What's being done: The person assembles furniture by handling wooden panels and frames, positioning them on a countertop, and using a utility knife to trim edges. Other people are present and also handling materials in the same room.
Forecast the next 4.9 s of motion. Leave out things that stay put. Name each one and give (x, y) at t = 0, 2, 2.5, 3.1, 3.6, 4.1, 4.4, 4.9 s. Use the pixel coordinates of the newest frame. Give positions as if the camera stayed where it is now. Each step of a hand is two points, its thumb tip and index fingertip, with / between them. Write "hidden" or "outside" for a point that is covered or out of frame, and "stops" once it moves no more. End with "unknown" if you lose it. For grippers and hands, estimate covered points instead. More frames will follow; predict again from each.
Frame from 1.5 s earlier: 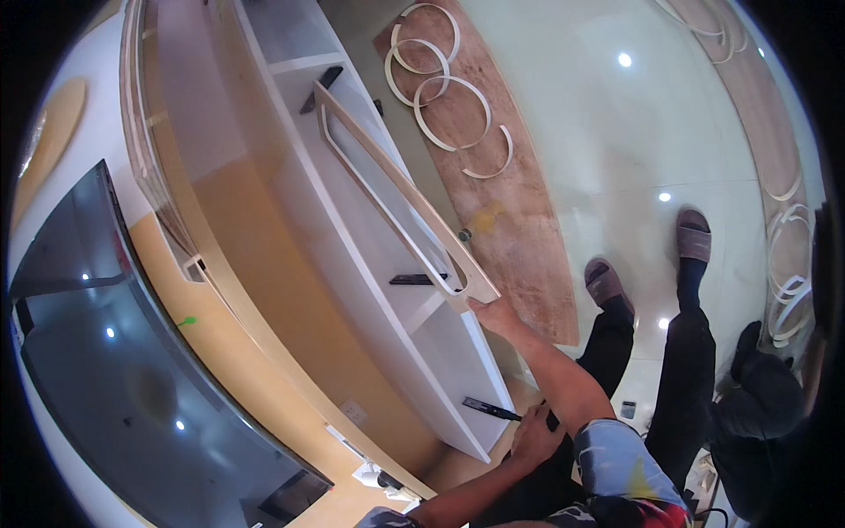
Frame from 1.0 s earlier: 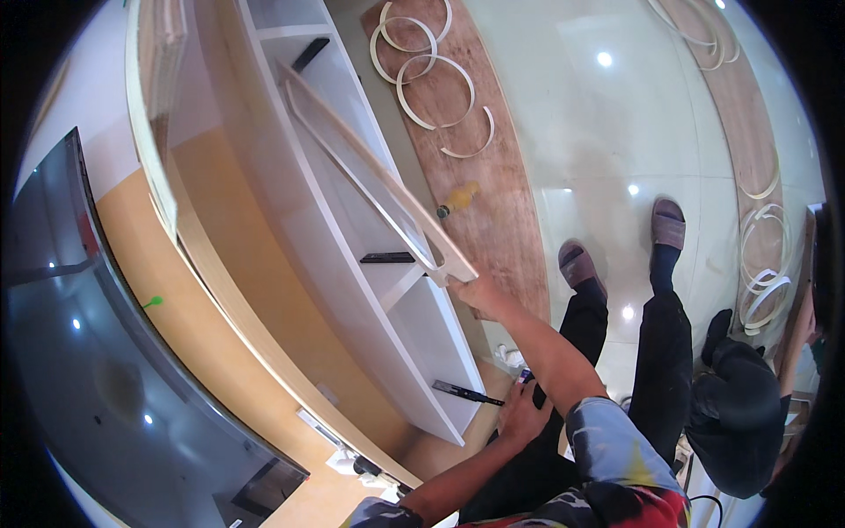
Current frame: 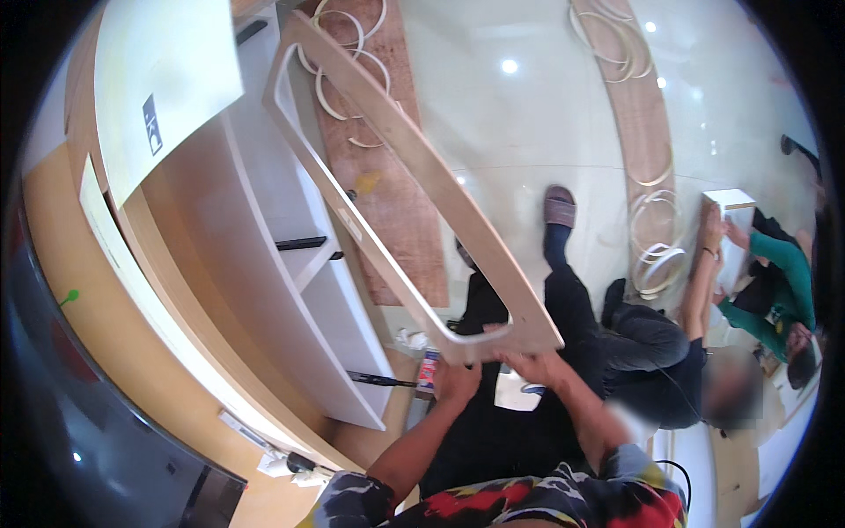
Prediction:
wooden frame with rounded cutout: (409, 205) (427, 309) (432, 291) (428, 280) (421, 283) (423, 276) (423, 276) (414, 271)
adhesive tin with red spreader on top: (520, 387) (520, 387) (520, 387) (520, 387) (520, 387) (520, 387) (430, 388) (440, 398)
left hand: (477, 360)/(454, 352) (432, 388)/(420, 386) (417, 367)/(415, 372) (402, 361)/(398, 363) (404, 360)/(397, 367) (480, 368)/(468, 390) (478, 347)/(468, 365) (474, 362)/(473, 373)
right hand: (496, 356)/(490, 334) (614, 352)/(616, 338) (608, 349)/(615, 335) (607, 345)/(615, 331) (617, 339)/(625, 323) (614, 317)/(620, 302) (605, 299)/(612, 282) (419, 350)/(413, 335)

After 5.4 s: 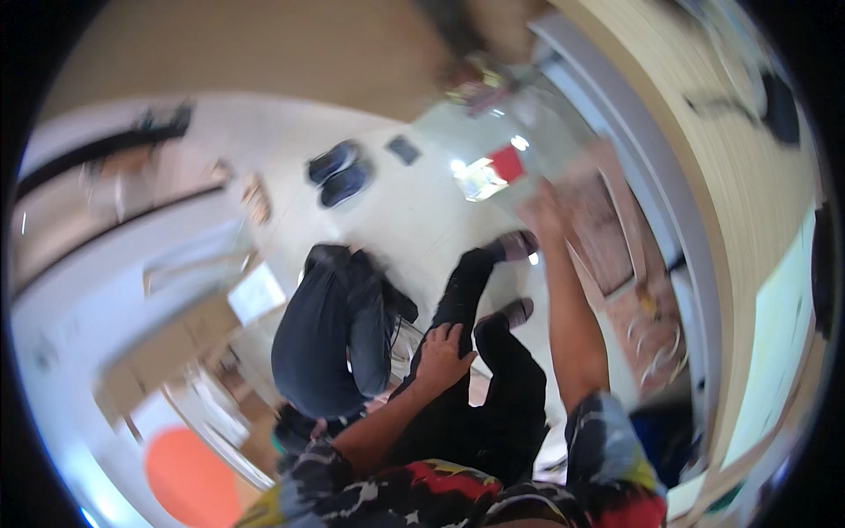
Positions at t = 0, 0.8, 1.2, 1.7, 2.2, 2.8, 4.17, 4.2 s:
wooden frame with rounded cutout: (588, 224) (594, 328) (558, 371) (538, 355) (317, 286) (200, 296) (193, 214) (194, 213)
left hand: (473, 355)/(458, 324) (410, 392)/(398, 373) (366, 313)/(362, 299) (397, 333)/(393, 309) (230, 368)/(268, 341) (135, 356)/(150, 342) (252, 311)/(264, 316) (256, 312)/(268, 318)
right hand: (544, 178)/(558, 178) (574, 418)/(585, 395) (550, 431)/(544, 433) (522, 448)/(529, 435) (296, 417)/(312, 392) (204, 344)/(198, 315) (154, 236)/(170, 218) (155, 234)/(170, 216)

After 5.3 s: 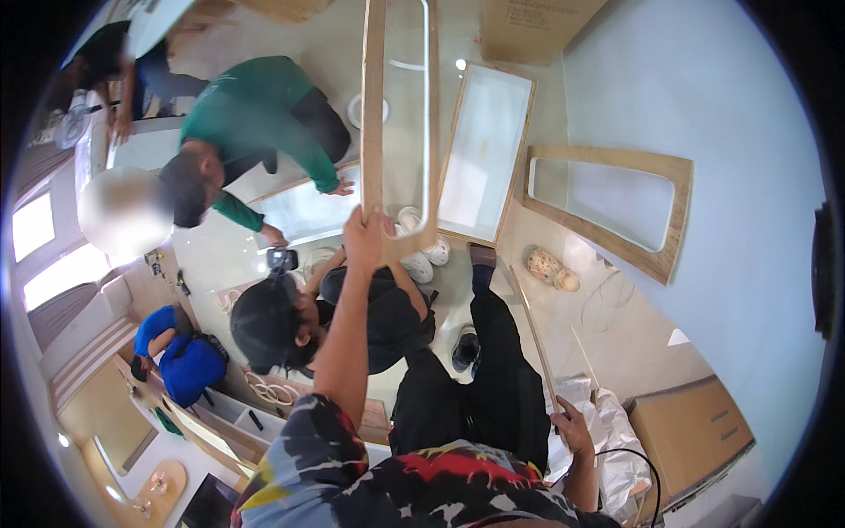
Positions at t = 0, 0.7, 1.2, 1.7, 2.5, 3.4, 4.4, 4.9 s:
wooden frame with rounded cutout: (548, 356) (513, 397) (514, 400) (434, 518) (187, 503) (237, 451) (222, 425) (191, 412)
wooden frame with rounded cutout: (400, 112) outside outside outside (244, 498) (243, 463) (222, 432) (189, 419)
left hand: (379, 209)/(381, 209) (329, 485)/(307, 479) (288, 490)/(272, 500) (322, 487)/(303, 491) (311, 502)/(316, 492) (260, 456)/(270, 450) (218, 420)/(221, 418) (190, 404)/(194, 401)
right hand: (551, 418)/(556, 400) (528, 442)/(534, 409) (559, 466)/(559, 421) outside/(553, 501) outside/(257, 512) (262, 471)/(264, 459) (227, 430)/(222, 425) (196, 422)/(195, 411)

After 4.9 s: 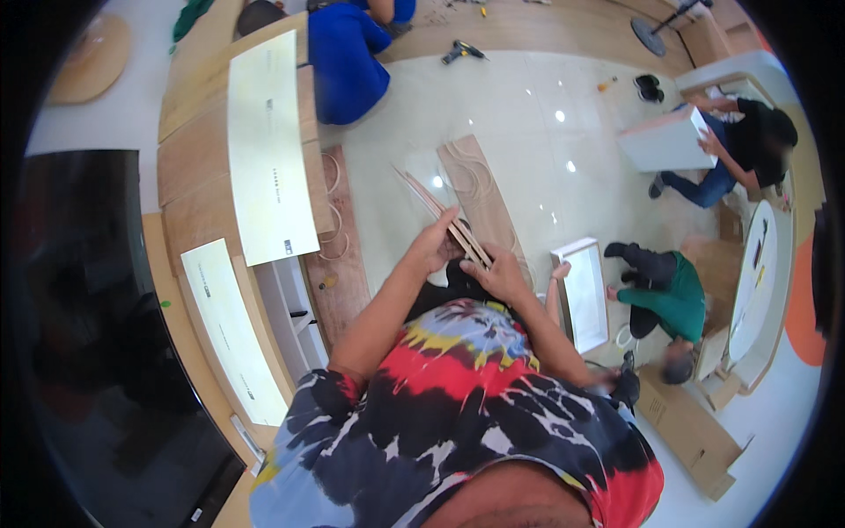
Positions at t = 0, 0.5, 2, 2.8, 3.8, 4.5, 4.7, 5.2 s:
wooden frame with rounded cutout: (449, 220) (509, 150) outside outside outside outside outside outside
wooden frame with rounded cutout: (438, 219) (470, 176) (526, 6) outside outside outside outside outside
left hand: (454, 208)/(463, 221) (466, 162)/(476, 177) outside/(513, 16) outside outside outside outside (434, 29)/(427, 36)
right hand: (464, 263)/(471, 248) (537, 170)/(534, 177) (556, 12)/(554, 9) outside outside outside outside outside

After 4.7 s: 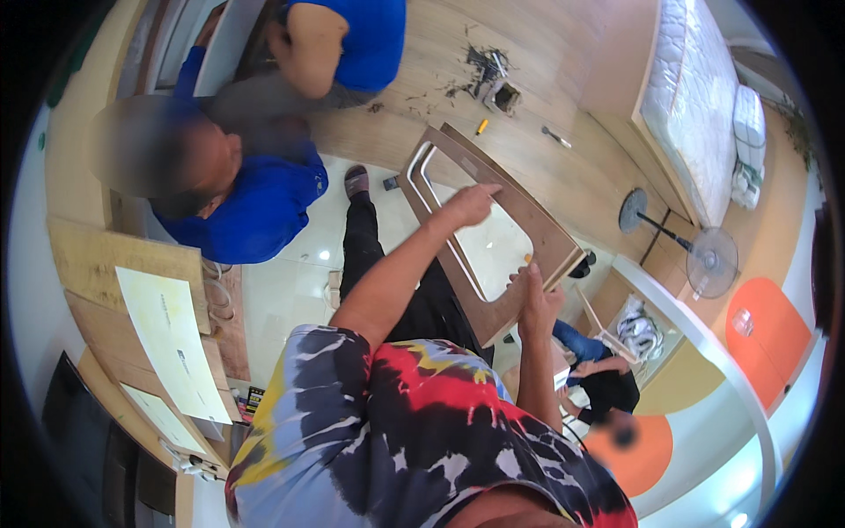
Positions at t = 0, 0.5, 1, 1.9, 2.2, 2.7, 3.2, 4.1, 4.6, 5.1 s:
wooden frame with rounded cutout: (488, 224) (504, 231) (533, 257) (547, 250) (523, 226) (499, 220) stops
wooden frame with rounded cutout: (481, 231) (498, 236) (531, 261) (544, 248) (522, 224) (497, 217) stops
left hand: (489, 201)/(497, 187) (374, 234)/(365, 222) (249, 295)/(217, 302) (354, 325)/(344, 316) (387, 335)/(375, 327) (386, 332)/(367, 316) (392, 352)/(384, 348) (426, 379)/(428, 376) (282, 407)/(280, 404) (238, 375)/(223, 370)
right hand: (533, 266)/(528, 267) (558, 260)/(551, 262) (579, 276)/(570, 276) (559, 292)/(552, 282) (517, 282)/(509, 270) (471, 282)/(464, 286) (467, 276)/(465, 274) (373, 334)/(376, 321) (287, 330)/(276, 313) (229, 243)/(245, 227)

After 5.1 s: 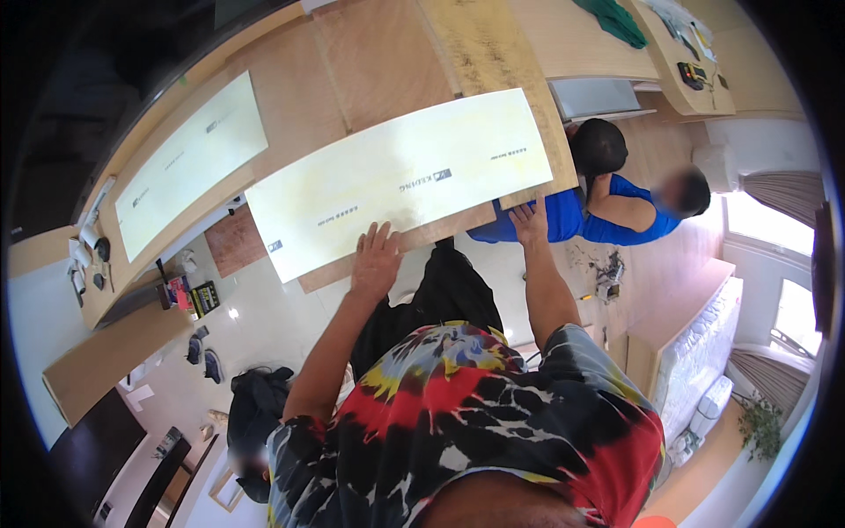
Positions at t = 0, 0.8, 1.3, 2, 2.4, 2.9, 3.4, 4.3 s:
pale laminate sheet with printed film: (188, 161) (188, 161) (188, 161) (175, 174) (160, 223) (145, 255) (162, 441) (245, 408)
pale laminate sheet with printed film: (399, 178) (394, 179) (360, 189) (360, 189) (360, 189) (392, 185) (390, 182) (183, 211)
left hand: (399, 255)/(395, 233) (360, 265)/(353, 261) (307, 313)/(305, 311) (272, 327)/(268, 324) (205, 269)/(187, 248) (142, 317)/(132, 303) (177, 486)/(171, 487) (279, 411)/(279, 408)
right hand: (539, 194)/(528, 199) (459, 224)/(459, 213) (294, 162)/(302, 156) (274, 134)/(282, 136) (204, 266)/(209, 273) (430, 222)/(428, 222) (436, 198)/(428, 211) (220, 214)/(215, 191)

